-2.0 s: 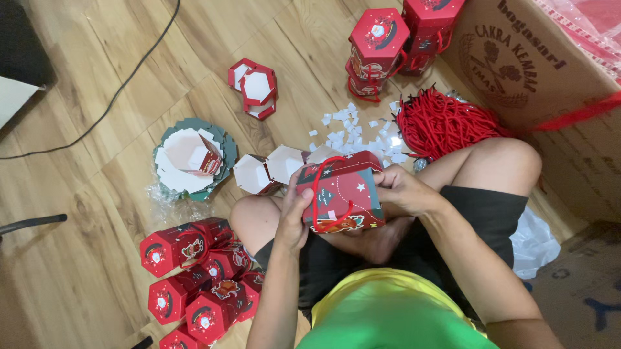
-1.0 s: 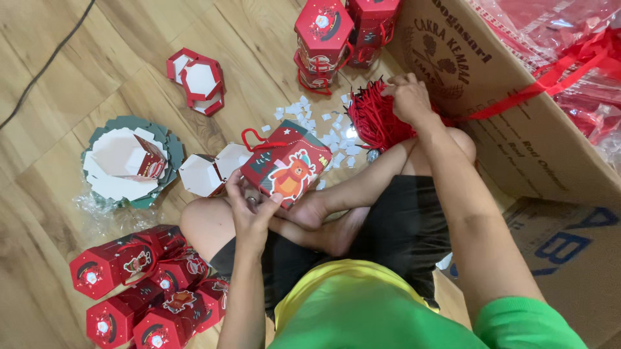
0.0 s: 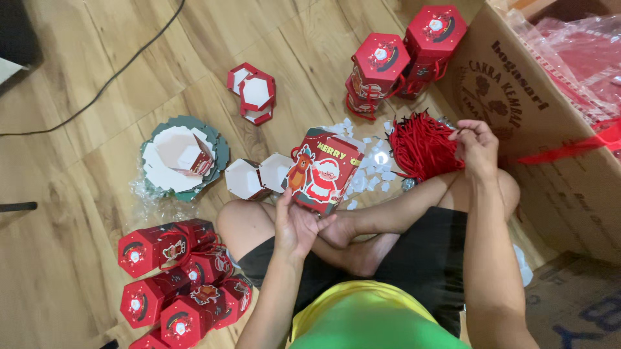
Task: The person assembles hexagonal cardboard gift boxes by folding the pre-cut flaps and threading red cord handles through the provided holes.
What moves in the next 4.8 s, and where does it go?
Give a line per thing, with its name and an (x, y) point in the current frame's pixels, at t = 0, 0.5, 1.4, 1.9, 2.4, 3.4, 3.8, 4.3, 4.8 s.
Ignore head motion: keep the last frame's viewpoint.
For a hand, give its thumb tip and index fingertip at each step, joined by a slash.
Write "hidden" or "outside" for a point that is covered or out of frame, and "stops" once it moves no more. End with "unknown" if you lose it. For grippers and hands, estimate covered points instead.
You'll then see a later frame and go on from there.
red hexagonal Christmas gift box: (322, 172) (320, 167) (323, 166) (324, 166) (326, 168) (341, 193) (338, 195) (337, 192) (324, 176)
red cord handle: hidden (411, 169) (354, 183) (356, 185) (358, 188) (354, 210) (353, 210) (348, 204) (328, 183)
left hand: (288, 195)/(312, 189) (296, 199)/(292, 185) (310, 207)/(282, 175) (313, 210)/(281, 176) (320, 210)/(285, 174) (309, 200)/(303, 168) (313, 197)/(307, 172) (327, 210)/(309, 177) (292, 186)/(311, 183)
right hand: (462, 140)/(462, 129) (387, 168)/(383, 163) (355, 183)/(353, 177) (359, 178)/(362, 175) (361, 179)/(361, 177) (363, 200)/(359, 204) (350, 205)/(344, 204) (354, 183)/(349, 182) (352, 222)/(351, 181)

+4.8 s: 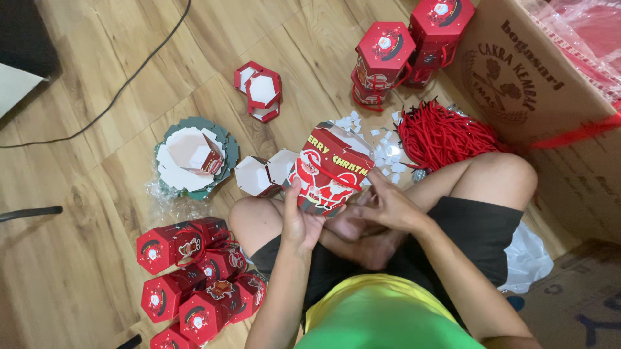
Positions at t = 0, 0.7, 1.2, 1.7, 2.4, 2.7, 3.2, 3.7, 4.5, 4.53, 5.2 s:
red hexagonal Christmas gift box: (330, 171) (320, 167) (319, 168) (318, 168) (318, 167) (322, 174) (330, 178) (344, 167) (352, 157) (352, 157) (353, 145)
red cord handle: (335, 177) (344, 199) (340, 207) (337, 207) (331, 211) (322, 214) (326, 224) (330, 208) (370, 219) (368, 221) (388, 99)
left hand: (298, 182)/(317, 178) (284, 179)/(312, 177) (285, 183)/(304, 176) (293, 187)/(301, 176) (290, 189)/(297, 176) (292, 190)/(301, 174) (301, 198)/(308, 176) (330, 178)/(302, 129) (346, 171)/(316, 118) (346, 171)/(315, 118) (377, 180)/(343, 113)
right hand: (360, 216)/(359, 175) (376, 189)/(367, 184) (357, 188)/(357, 190) (357, 184)/(360, 189) (380, 176)/(371, 170) (349, 192)/(357, 160) (369, 200)/(367, 177) (370, 197)/(353, 185) (374, 189)/(354, 171) (375, 188)/(356, 174) (445, 130)/(437, 134)

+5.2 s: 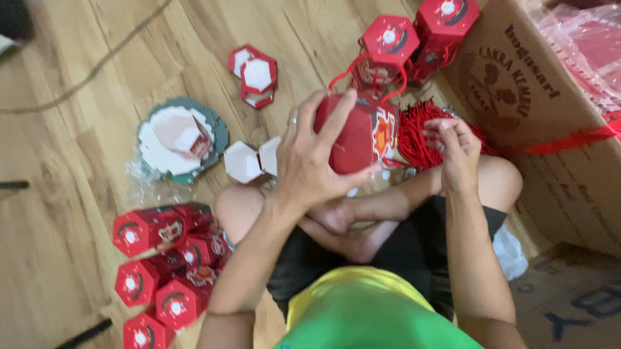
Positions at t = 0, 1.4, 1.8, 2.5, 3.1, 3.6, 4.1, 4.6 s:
red hexagonal Christmas gift box: (357, 134) (225, 199) (259, 172) (287, 162) stops
red cord handle: (396, 89) (226, 225) (267, 194) (266, 180) stops
red hexagonal box lid: (258, 74) (192, 101) (233, 146) (275, 140) (306, 171) (309, 175) (313, 174) (311, 156)
left hand: (378, 171)/(351, 99) (210, 208)/(228, 197) (245, 181)/(257, 173) (232, 184)/(225, 175) (322, 181)/(321, 152) (317, 205)/(307, 168) (320, 185)/(321, 163) (341, 175)/(338, 154)
right hand: (443, 129)/(435, 131) (235, 111)/(230, 100) (274, 155)/(268, 140) (313, 149)/(307, 127) (345, 208)/(331, 197) (339, 195)/(341, 185) (331, 203)/(331, 197) (330, 188)/(338, 186)

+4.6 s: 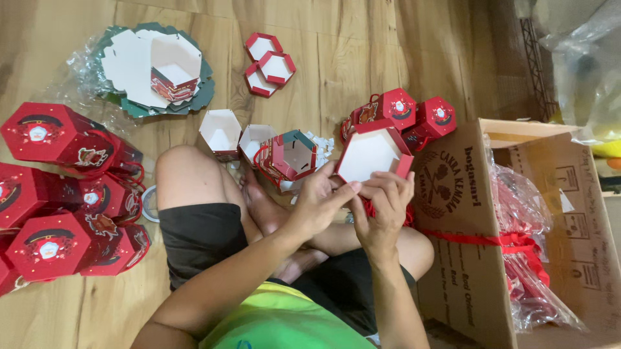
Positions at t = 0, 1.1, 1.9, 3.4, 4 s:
red hexagonal box lid: (374, 158) (364, 180) (355, 188) (339, 197) (333, 238)
left hand: (360, 189)/(360, 171) (359, 164)/(365, 147) (342, 167)/(360, 147) (339, 173)/(350, 176) (337, 213)/(354, 225)
right hand: (351, 195)/(358, 196) (396, 178)/(389, 185) (365, 198)/(404, 166) (357, 180)/(356, 179) (368, 214)/(339, 212)

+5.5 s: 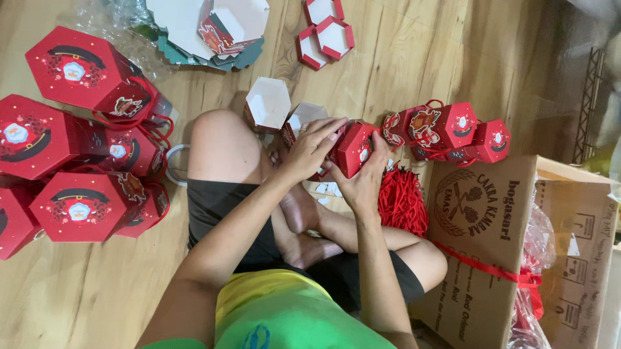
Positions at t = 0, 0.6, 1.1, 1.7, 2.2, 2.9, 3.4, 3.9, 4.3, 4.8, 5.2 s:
red hexagonal Christmas gift box: (325, 155) (354, 247) (364, 290) (381, 325) stops
red cord handle: hidden (352, 296) (351, 323) (343, 337) stops
red hexagonal box lid: (355, 148) (387, 224) (400, 260) (409, 269) (409, 280) (417, 282) (404, 285) (407, 277) (413, 253) (410, 248) (414, 246)
left hand: (335, 139)/(350, 123) (367, 246)/(371, 209) (377, 244)/(385, 231) (408, 252)/(393, 253) (392, 270)/(395, 260) (397, 273)/(407, 254) (398, 271)/(397, 253) (386, 254)/(390, 251) (388, 247)/(396, 236) (398, 259)/(408, 232) (393, 248)/(399, 224)
right hand: (326, 170)/(375, 136) (373, 264)/(375, 212) (395, 296)/(376, 245) (429, 284)/(394, 263) (410, 266)/(406, 253) (430, 264)/(419, 260) (409, 262)/(408, 265) (424, 254)/(413, 248) (395, 285)/(394, 285) (374, 274)/(384, 276) (503, 281)/(491, 244)

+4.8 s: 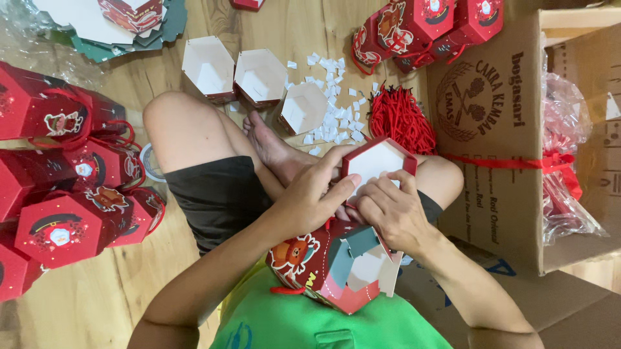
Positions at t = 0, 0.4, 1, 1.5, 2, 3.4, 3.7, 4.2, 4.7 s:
red hexagonal Christmas gift box: (335, 264) (335, 264) (340, 241) (310, 232) (294, 239) (292, 236) (294, 240) (287, 239) (304, 236)
red cord handle: (286, 290) (286, 290) (298, 273) (295, 276) (278, 278) (301, 269) (303, 271) (304, 254) (328, 255)
red hexagonal box lid: (376, 174) (376, 171) (397, 170) (346, 208) (332, 211) (315, 203) (307, 211) (291, 210) (302, 202)
left hand: (360, 190)/(366, 159) (352, 181)/(356, 152) (328, 243)/(349, 207) (315, 269)/(313, 196) (311, 250)/(312, 200) (322, 243)/(300, 176) (323, 239)/(297, 194) (288, 231)/(277, 205) (305, 241)/(286, 200)
right hand: (348, 213)/(364, 211) (481, 177)/(465, 140) (428, 161)/(428, 167) (356, 256)/(372, 219) (347, 268)/(326, 189) (320, 238)/(306, 192) (309, 263)/(293, 198) (313, 243)/(304, 206) (322, 226)/(309, 190)

